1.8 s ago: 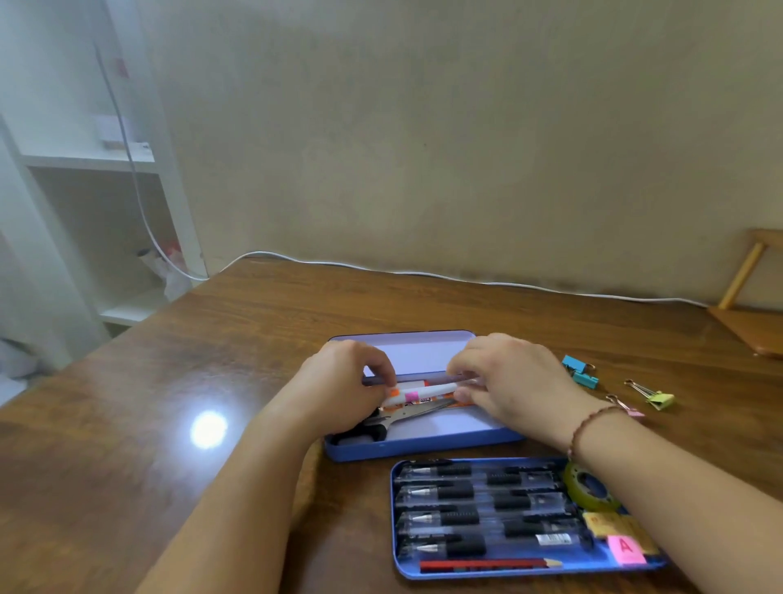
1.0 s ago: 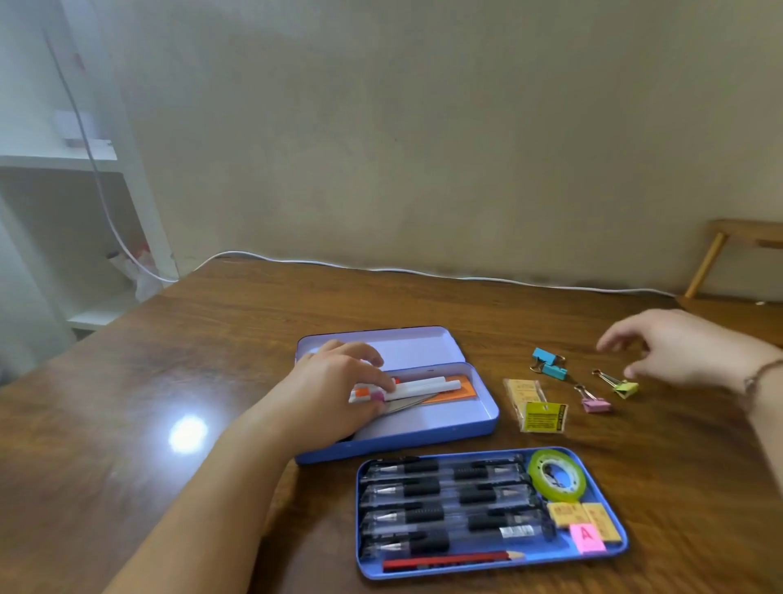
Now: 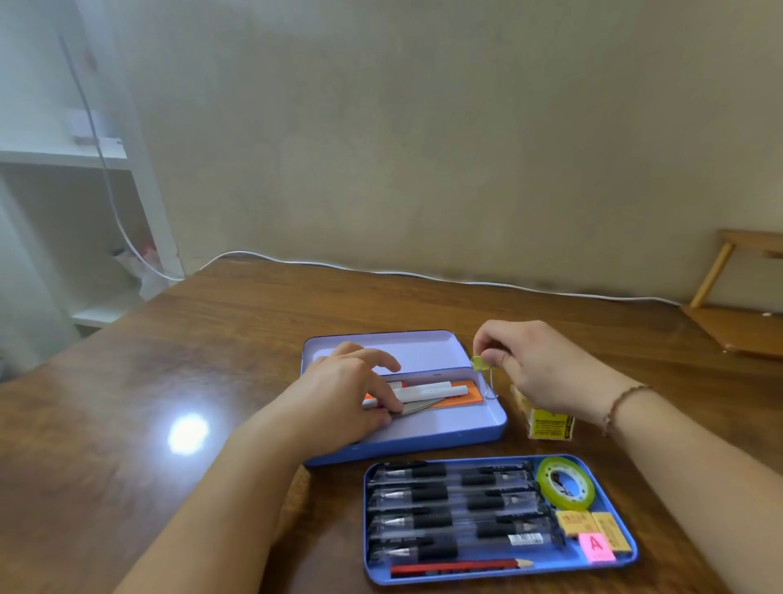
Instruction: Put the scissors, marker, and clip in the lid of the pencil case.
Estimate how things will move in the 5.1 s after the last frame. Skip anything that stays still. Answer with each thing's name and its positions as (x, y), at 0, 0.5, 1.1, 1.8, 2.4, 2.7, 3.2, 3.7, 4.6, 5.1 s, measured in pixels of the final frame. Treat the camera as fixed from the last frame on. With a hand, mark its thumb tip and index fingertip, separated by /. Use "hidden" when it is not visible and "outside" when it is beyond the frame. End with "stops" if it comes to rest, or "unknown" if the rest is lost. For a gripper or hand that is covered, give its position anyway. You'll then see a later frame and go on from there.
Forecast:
yellow binder clip: (481, 365) (465, 381) stops
pink binder clip: (602, 412) (602, 412) (602, 412) (584, 416) (587, 387) (574, 364) (474, 419) (479, 419) (488, 421) (488, 421)
teal binder clip: (564, 377) (564, 377) (564, 377) (564, 377) (564, 377) (564, 377) hidden hidden (564, 374) (526, 387)
left hand: (394, 410)/(409, 408) (396, 412)/(414, 402) (399, 405)/(416, 404) (414, 407)/(425, 383) (410, 408)/(423, 383) (411, 408)/(423, 382) (408, 408)/(421, 380) (409, 409)/(420, 382) (423, 412)/(430, 394) (418, 416)/(426, 391)
right hand: (480, 349)/(475, 358) (456, 361)/(455, 364) (490, 343)/(485, 345) (594, 423)/(588, 413) (579, 383)/(583, 397) (568, 345)/(569, 369) (469, 409)/(477, 410) (501, 416)/(471, 423) (577, 380)/(550, 358) (595, 336)/(586, 334)

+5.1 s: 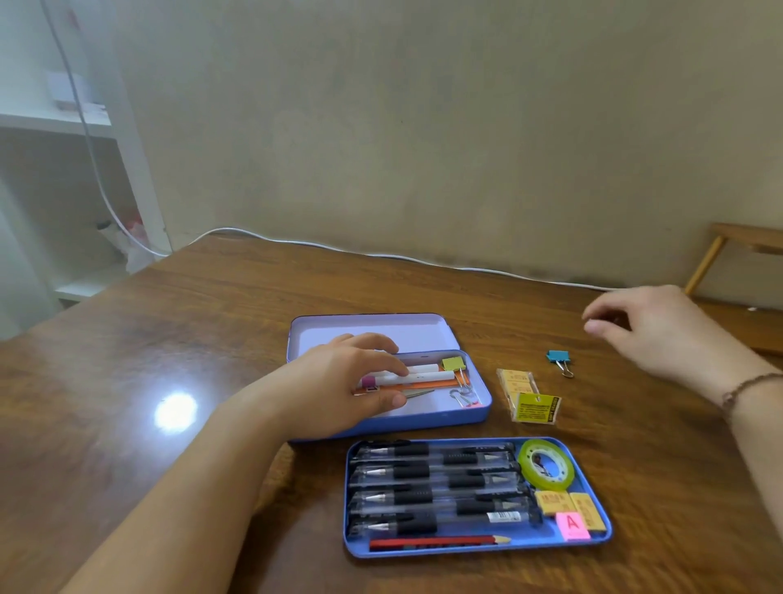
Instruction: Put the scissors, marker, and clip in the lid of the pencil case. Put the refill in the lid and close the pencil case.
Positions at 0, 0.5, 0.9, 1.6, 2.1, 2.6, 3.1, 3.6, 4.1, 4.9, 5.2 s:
teal binder clip: (512, 371) (465, 384) (466, 389) stops
blue binder clip: (558, 356) hidden hidden (570, 352) (467, 371) (457, 399) stops
yellow refill packet: (527, 397) (527, 397) (527, 397) (527, 397) (527, 397) (527, 397) (527, 397) (528, 401) (543, 366) (413, 354) (388, 354)
left hand: (403, 396)/(412, 372) (405, 395)/(412, 371) (404, 395)/(412, 371) (403, 399)/(413, 369) (402, 399)/(412, 369) (402, 398)/(412, 369) (391, 426)/(400, 349) (398, 421)/(404, 357) (399, 344)/(405, 319) (409, 344)/(410, 312) (394, 343)/(389, 300)
right hand: (584, 322)/(574, 320) (485, 390)/(464, 389) (490, 393)/(462, 404) (553, 361)/(541, 343) (468, 378)/(450, 359) (476, 380)/(447, 382) (543, 374)/(492, 354) (535, 422)/(506, 385) (543, 358)/(546, 337) (410, 377)/(427, 356) (382, 379)/(402, 359)

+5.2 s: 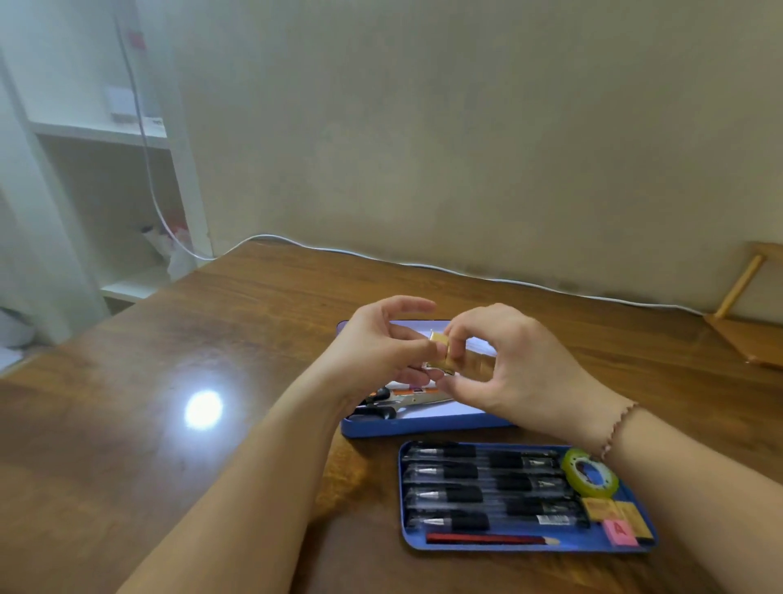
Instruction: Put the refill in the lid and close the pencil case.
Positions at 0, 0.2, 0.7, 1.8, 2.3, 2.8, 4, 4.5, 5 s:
yellow refill packet: (460, 358) (452, 355) (422, 397) (452, 408) (452, 408) (452, 408) hidden hidden hidden
blue tray of pens: (522, 496) (522, 496) (522, 496) (522, 496) (526, 497) (503, 463) (436, 385) stops
blue hinged pencil case: (428, 399) (428, 399) (428, 399) (428, 399) (428, 399) (428, 399) (428, 399) (428, 399) (430, 379)
left hand: (445, 349)/(440, 308) (444, 345)/(437, 314) (404, 302)/(405, 300) (479, 424)/(420, 400) (456, 581)/(419, 470) (422, 544)/(395, 429) (374, 431)/(354, 355) (380, 432)/(367, 333) (345, 292)/(346, 316)
right hand: (438, 382)/(457, 364) (446, 377)/(453, 357) (434, 406)/(431, 398) (654, 589)/(599, 417) (633, 580)/(596, 400) (609, 533)/(584, 358) (505, 416)/(492, 310) (497, 411)/(499, 315) (519, 298)/(501, 301)

